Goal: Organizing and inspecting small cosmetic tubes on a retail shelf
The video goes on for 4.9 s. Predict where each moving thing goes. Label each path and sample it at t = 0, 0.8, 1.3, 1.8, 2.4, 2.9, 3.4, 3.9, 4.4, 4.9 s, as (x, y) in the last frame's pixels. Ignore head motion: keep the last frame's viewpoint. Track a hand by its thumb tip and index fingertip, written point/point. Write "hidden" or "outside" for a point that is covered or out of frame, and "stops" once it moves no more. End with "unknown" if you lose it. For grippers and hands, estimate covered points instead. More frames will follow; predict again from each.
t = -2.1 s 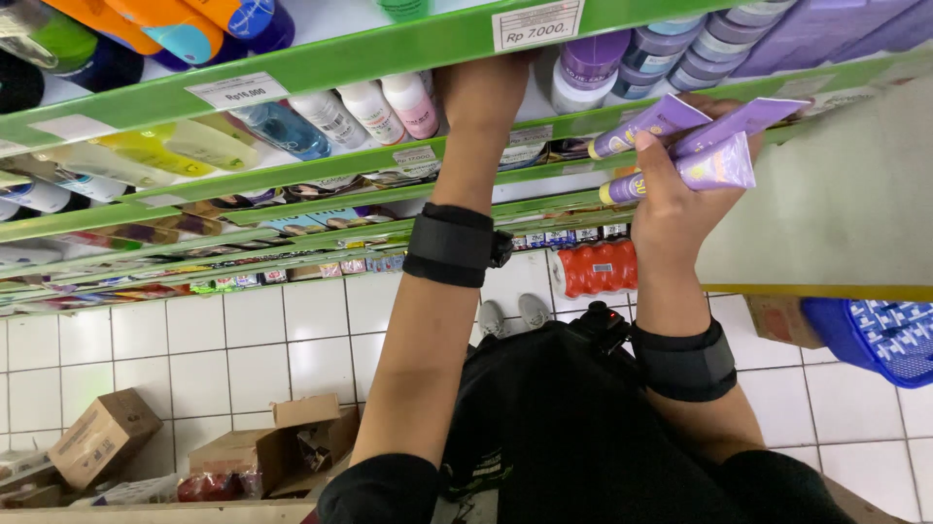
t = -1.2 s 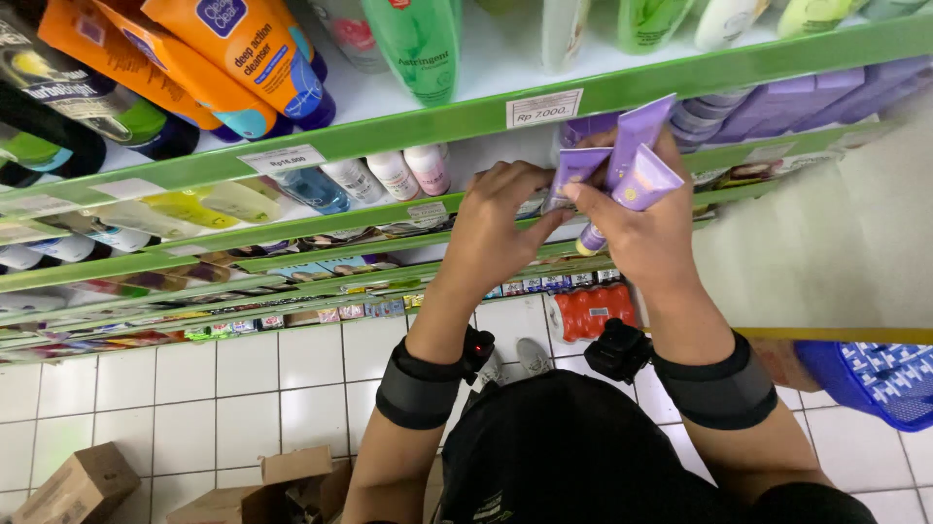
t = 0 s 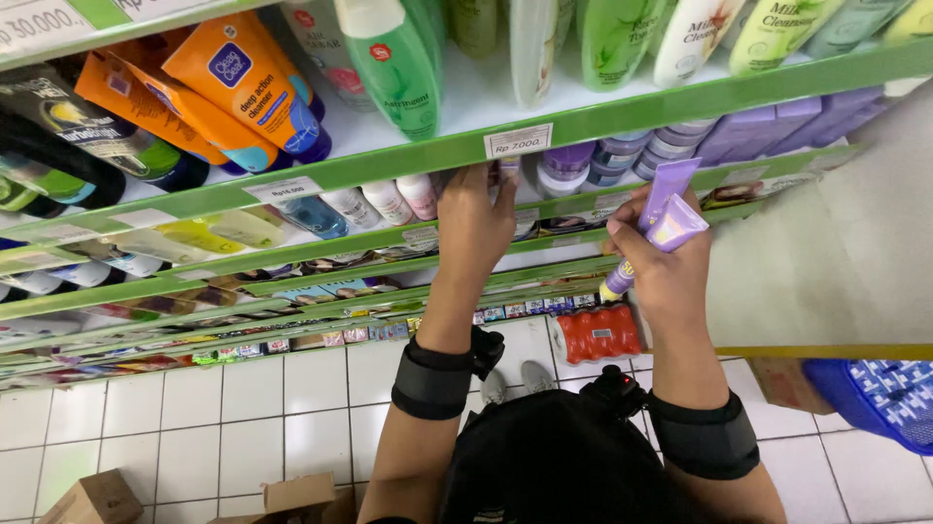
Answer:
small purple cosmetic tube: (656, 243) (665, 242) (654, 247) (652, 244) (645, 245) (636, 247) (603, 239) (508, 206) (513, 203) (511, 172)
small purple cosmetic tube: (663, 196) (672, 194) (659, 200) (655, 199) (650, 201) (639, 202) (611, 193) (627, 202) (637, 217) (651, 217)
left hand: (514, 180)/(497, 162) (521, 159)/(508, 148) (520, 161)/(500, 148) (520, 159)/(501, 144) (517, 161)/(496, 149) (514, 174)/(499, 160) (571, 285)/(559, 261) (514, 237)/(490, 230) (543, 225)/(514, 232) (532, 174)/(503, 169)
right hand: (615, 228)/(635, 198) (620, 227)/(644, 196) (612, 232)/(633, 202) (609, 233)/(630, 202) (603, 235)/(624, 205) (594, 235)/(616, 204) (565, 221)/(590, 187) (593, 214)/(614, 179) (604, 225)/(623, 194) (617, 224)/(637, 195)

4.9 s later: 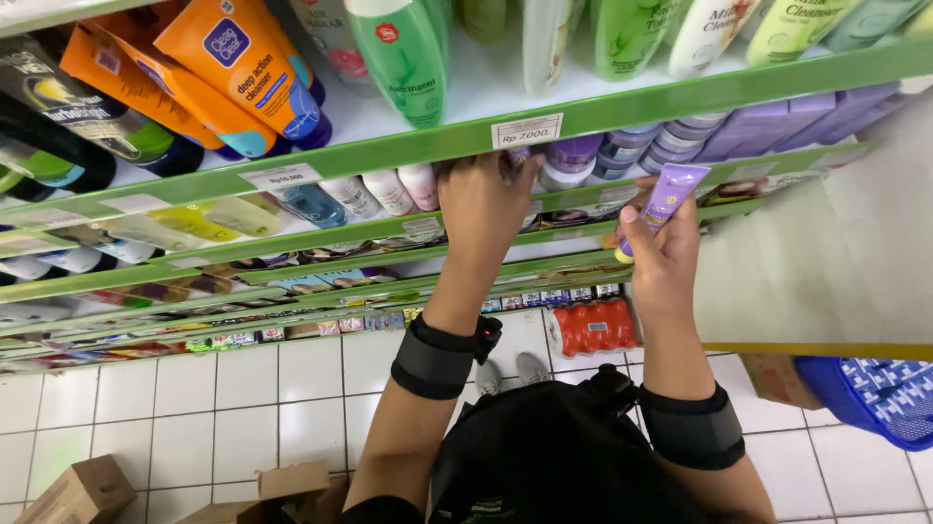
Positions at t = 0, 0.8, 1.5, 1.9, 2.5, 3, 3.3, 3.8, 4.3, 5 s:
small purple cosmetic tube: (660, 205) (664, 206) (653, 207) (651, 208) (644, 206) (644, 208) (640, 206) (614, 204) (558, 198) (508, 169)
left hand: (539, 160)/(510, 154) (530, 178)/(518, 162) (526, 168)/(511, 150) (524, 174)/(511, 159) (525, 171)/(513, 162) (528, 173)/(507, 159) (528, 174)/(509, 157) (525, 175)/(510, 162) (507, 174)/(501, 159) (513, 191)/(505, 172)
right hand: (626, 212)/(646, 182) (626, 214)/(645, 186) (616, 216)/(634, 188) (615, 218)/(633, 190) (608, 219)/(624, 189) (607, 218)/(623, 190) (603, 218)/(620, 188) (583, 219)/(598, 186) (554, 190)/(554, 188) (541, 170)/(539, 153)

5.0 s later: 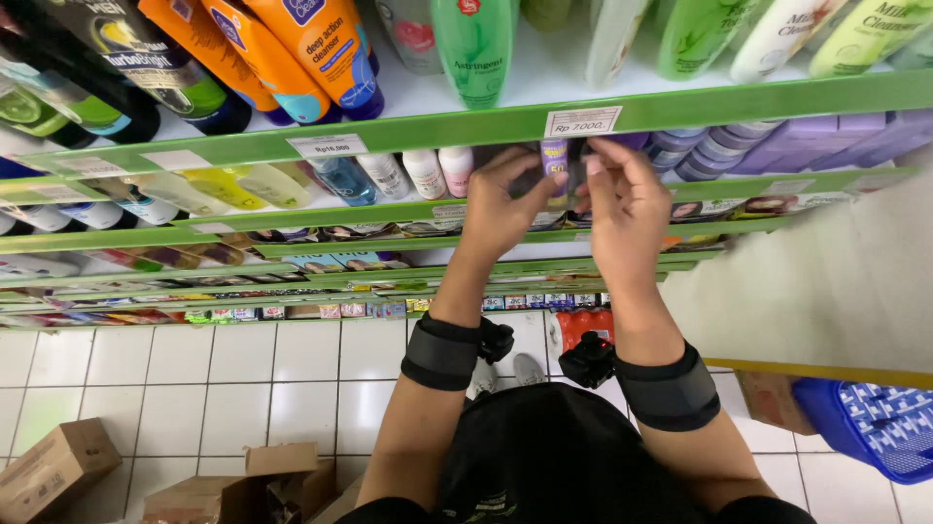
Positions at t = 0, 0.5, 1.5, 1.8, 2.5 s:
small purple cosmetic tube: (555, 159) (578, 156) (569, 153) stops
right hand: (592, 162)/(590, 144) (610, 183)/(607, 165) (593, 130)/(591, 138) (595, 133)/(592, 133) (599, 137)/(601, 135)

